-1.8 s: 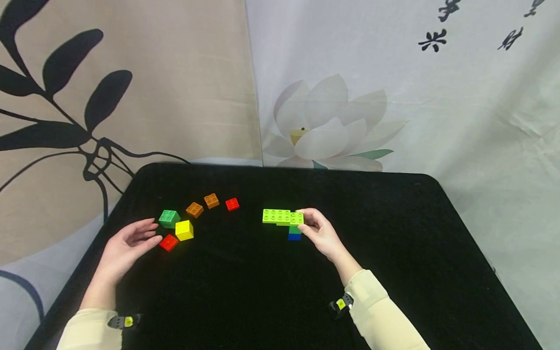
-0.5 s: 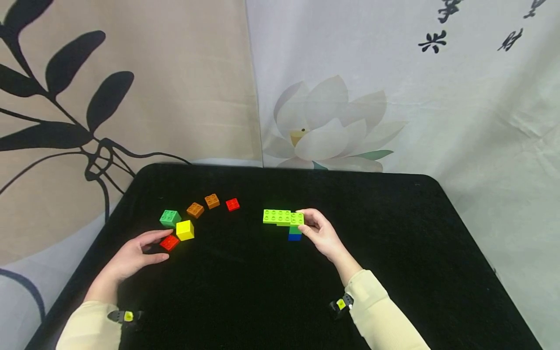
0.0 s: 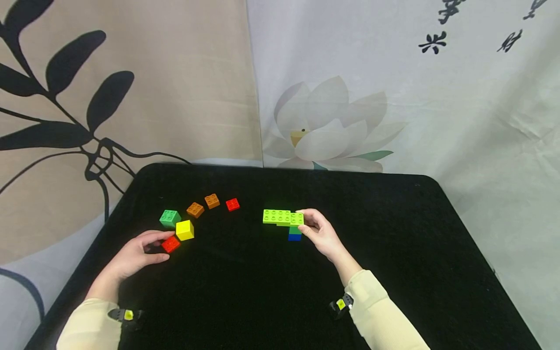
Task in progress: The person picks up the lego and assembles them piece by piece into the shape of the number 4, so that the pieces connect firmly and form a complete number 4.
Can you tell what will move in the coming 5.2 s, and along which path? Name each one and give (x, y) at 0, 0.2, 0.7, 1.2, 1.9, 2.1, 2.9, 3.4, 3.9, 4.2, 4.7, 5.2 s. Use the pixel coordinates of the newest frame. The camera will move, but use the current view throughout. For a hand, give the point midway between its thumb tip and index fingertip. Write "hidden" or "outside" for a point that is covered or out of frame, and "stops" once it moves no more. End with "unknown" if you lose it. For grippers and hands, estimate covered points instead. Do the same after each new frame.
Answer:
red square lego brick: (171, 245) (171, 246) (173, 249) (170, 245) (176, 245) (183, 245) (227, 234) (251, 231) (264, 223) (271, 225) stops
left hand: (166, 243) (168, 245) (169, 249) (165, 244) (171, 244) (178, 244) (222, 235) (247, 231) (260, 222) (264, 219) (266, 216) (267, 214)

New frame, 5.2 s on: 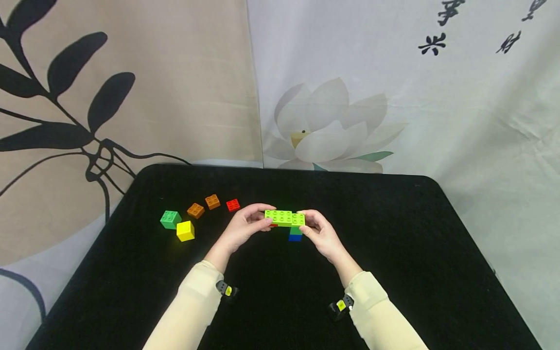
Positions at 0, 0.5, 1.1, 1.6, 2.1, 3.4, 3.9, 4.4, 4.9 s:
left hand: (267, 214) (266, 216) (266, 216) (253, 216) (232, 202) (233, 209) stops

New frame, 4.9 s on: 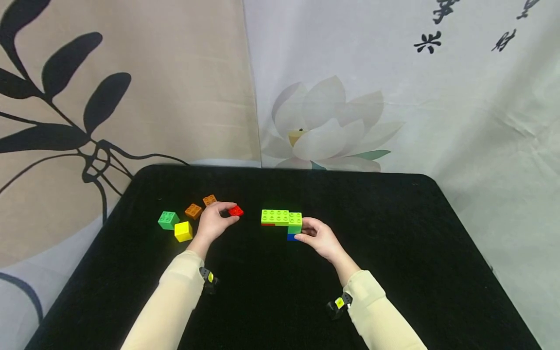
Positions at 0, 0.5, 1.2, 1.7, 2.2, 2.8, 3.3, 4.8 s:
red square lego brick: (236, 211) (242, 207) (263, 198) (280, 202) (295, 210) (296, 215) stops
left hand: (231, 210) (237, 207) (258, 198) (276, 202) (292, 209) (293, 215) stops

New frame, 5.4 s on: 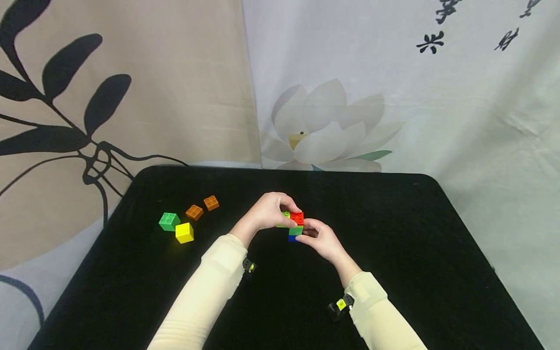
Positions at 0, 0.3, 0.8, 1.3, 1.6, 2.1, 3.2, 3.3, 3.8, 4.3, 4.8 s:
yellow lego brick: (185, 232) (185, 232) (185, 232) (185, 232) (185, 232) (185, 232) (184, 233) (185, 233) (186, 235) (189, 237) (201, 241)
left hand: (293, 219) (293, 219) (292, 217) (268, 210) (242, 211) (200, 215) (182, 228) (182, 229) (183, 233) (188, 235) (199, 238)

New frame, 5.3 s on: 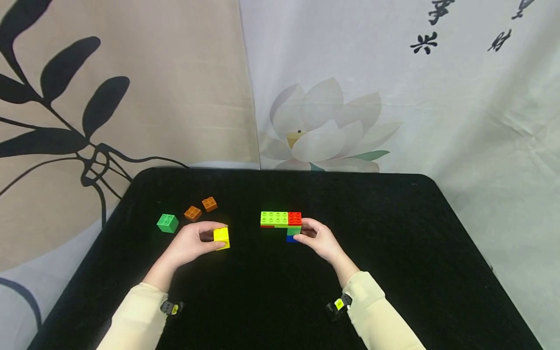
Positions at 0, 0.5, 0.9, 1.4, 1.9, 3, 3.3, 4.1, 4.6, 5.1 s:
yellow lego brick: (221, 237) (246, 228) (263, 222) (285, 214) (295, 209) stops
left hand: (220, 236) (246, 226) (263, 219) (283, 213) (292, 209) stops

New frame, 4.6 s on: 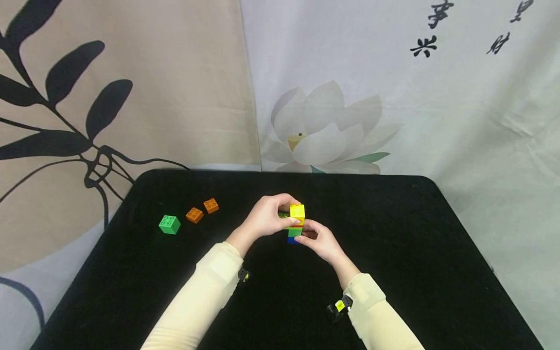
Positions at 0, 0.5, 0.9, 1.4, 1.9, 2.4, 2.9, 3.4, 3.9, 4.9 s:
left hand: (294, 213) (294, 213) (285, 205) (260, 203) (237, 201) (217, 198) (185, 196) (170, 204) (169, 213) (170, 219)

